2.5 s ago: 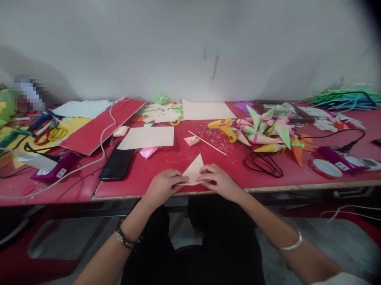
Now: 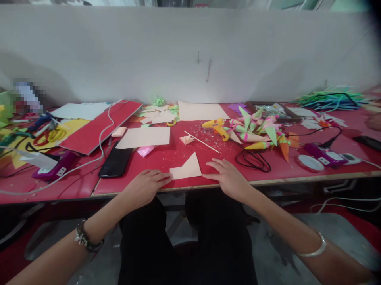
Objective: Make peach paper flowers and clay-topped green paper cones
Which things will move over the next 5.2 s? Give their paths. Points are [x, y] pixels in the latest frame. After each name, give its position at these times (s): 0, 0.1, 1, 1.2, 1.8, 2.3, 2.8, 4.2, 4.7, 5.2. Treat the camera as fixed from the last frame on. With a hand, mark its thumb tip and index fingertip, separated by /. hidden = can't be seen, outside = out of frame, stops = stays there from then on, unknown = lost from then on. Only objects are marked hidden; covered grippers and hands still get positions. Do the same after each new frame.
peach origami paper: [190, 168] [190, 168] [196, 170] [199, 165] [200, 165] [197, 167] [200, 172] [191, 170] stops
peach paper offcut strip: hidden hidden hidden hidden hidden [204, 170] [205, 166] [202, 152] [159, 114] [162, 116]
left hand: [156, 187]/[174, 181] [157, 187]/[174, 181] [188, 177]/[191, 170] [192, 177]/[192, 167] [196, 172]/[191, 159] [196, 172]/[191, 159] [195, 171]/[193, 161] [196, 157]/[195, 164] [157, 115]/[156, 116] [161, 122]/[163, 116]
right hand: [222, 177]/[205, 177] [220, 175]/[207, 176] [205, 161]/[199, 167] [205, 155]/[199, 159] [199, 153]/[205, 161] [200, 159]/[204, 168] [205, 159]/[208, 167] [204, 155]/[204, 161] [200, 170]/[201, 160] [195, 177]/[195, 163]

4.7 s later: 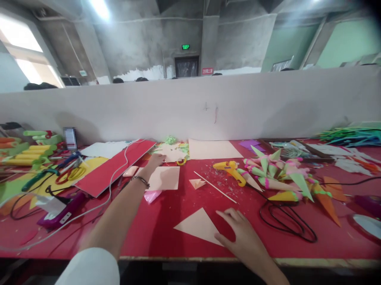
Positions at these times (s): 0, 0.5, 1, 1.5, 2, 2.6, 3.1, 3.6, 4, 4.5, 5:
peach origami paper: [201, 226] [201, 226] [196, 228] [205, 239] [198, 226] [196, 225] [196, 225] [198, 226] [192, 228] [195, 228] [199, 226]
left hand: [168, 155]/[167, 155] [171, 163]/[174, 156] [184, 265]/[201, 219] [194, 254]/[199, 238] [187, 239]/[189, 243] [183, 230]/[177, 240] [184, 230]/[183, 228] [184, 243]/[199, 222] [180, 245]/[198, 217] stops
right hand: [214, 228]/[214, 210] [208, 238]/[207, 214] [215, 224]/[206, 225] [220, 244]/[210, 241] [210, 224]/[215, 235] [208, 216]/[213, 225] [209, 215]/[213, 226] [209, 218]/[213, 227] [204, 229]/[192, 228] [208, 246]/[196, 240] [242, 235]/[235, 231]

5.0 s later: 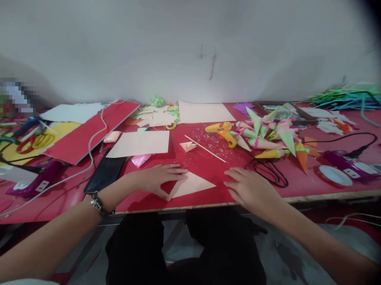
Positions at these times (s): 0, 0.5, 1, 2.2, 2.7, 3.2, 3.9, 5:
peach origami paper: [190, 184] [191, 190] [181, 178] [177, 157] [165, 169] [161, 171] [174, 164] [174, 169]
left hand: [173, 202]/[189, 176] [182, 203]/[187, 198] [173, 169]/[164, 181] [144, 158]/[151, 155] [162, 168]/[171, 155] [156, 159]/[169, 158] [163, 164]/[163, 173] [159, 174]/[159, 170]
right hand: [229, 188]/[222, 186] [198, 202]/[195, 199] [196, 169]/[196, 173] [188, 154]/[187, 163] [173, 163]/[177, 176] [173, 166]/[171, 173] [190, 160]/[190, 142] [192, 164]/[187, 164]

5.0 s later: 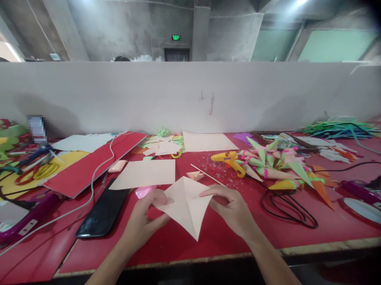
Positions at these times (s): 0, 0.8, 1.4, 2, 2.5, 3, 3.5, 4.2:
peach origami paper: [186, 203] [184, 192] [182, 191] [188, 190] [189, 198] [186, 211] [181, 207] [181, 203]
left hand: [168, 211]/[169, 205] [170, 204]/[173, 202] [170, 197]/[164, 185] [185, 199]/[187, 208] [184, 205]/[186, 211] [189, 215]/[191, 214] [188, 208]/[191, 202] [185, 203]/[183, 199]
right hand: [206, 198]/[201, 197] [204, 196]/[208, 203] [201, 199]/[210, 205] [194, 197]/[193, 206] [191, 208]/[190, 214] [183, 222]/[181, 221] [193, 200]/[195, 207] [194, 202]/[205, 208]

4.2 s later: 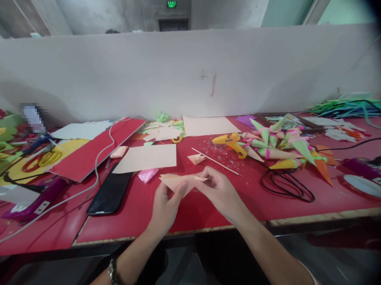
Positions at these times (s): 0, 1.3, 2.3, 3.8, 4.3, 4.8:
peach origami paper: [182, 182] [190, 187] [189, 186] [190, 194] [192, 190] [192, 186]
left hand: [185, 182]/[184, 179] [186, 186]/[184, 211] [184, 187]/[178, 208] [182, 191]/[177, 220] [187, 198]/[189, 220] [191, 192]/[190, 213]
right hand: [195, 181]/[204, 186] [193, 184]/[197, 199] [187, 188]/[200, 199] [190, 201]/[184, 192] [191, 192]/[196, 194] [193, 186]/[198, 185]

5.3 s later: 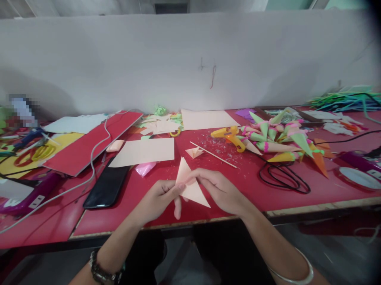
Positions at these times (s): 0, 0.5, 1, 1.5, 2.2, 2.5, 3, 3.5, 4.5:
peach origami paper: [189, 183] [190, 177] [189, 176] [192, 179] [198, 187] [188, 176] [187, 173] [186, 177] [178, 169]
left hand: [184, 185]/[179, 216] [187, 189]/[198, 203] [194, 187]/[191, 205] [194, 194]/[191, 209] [199, 199]/[195, 214] [191, 187]/[191, 203] [192, 185]/[186, 206] [182, 182]/[183, 172] [174, 177]/[170, 189]
right hand: [198, 179]/[185, 186] [189, 183]/[198, 195] [189, 179]/[194, 173] [189, 181]/[198, 192] [198, 167]/[208, 181] [189, 182]/[193, 197] [193, 171]/[201, 192] [192, 181]/[192, 186] [195, 178]/[192, 182]

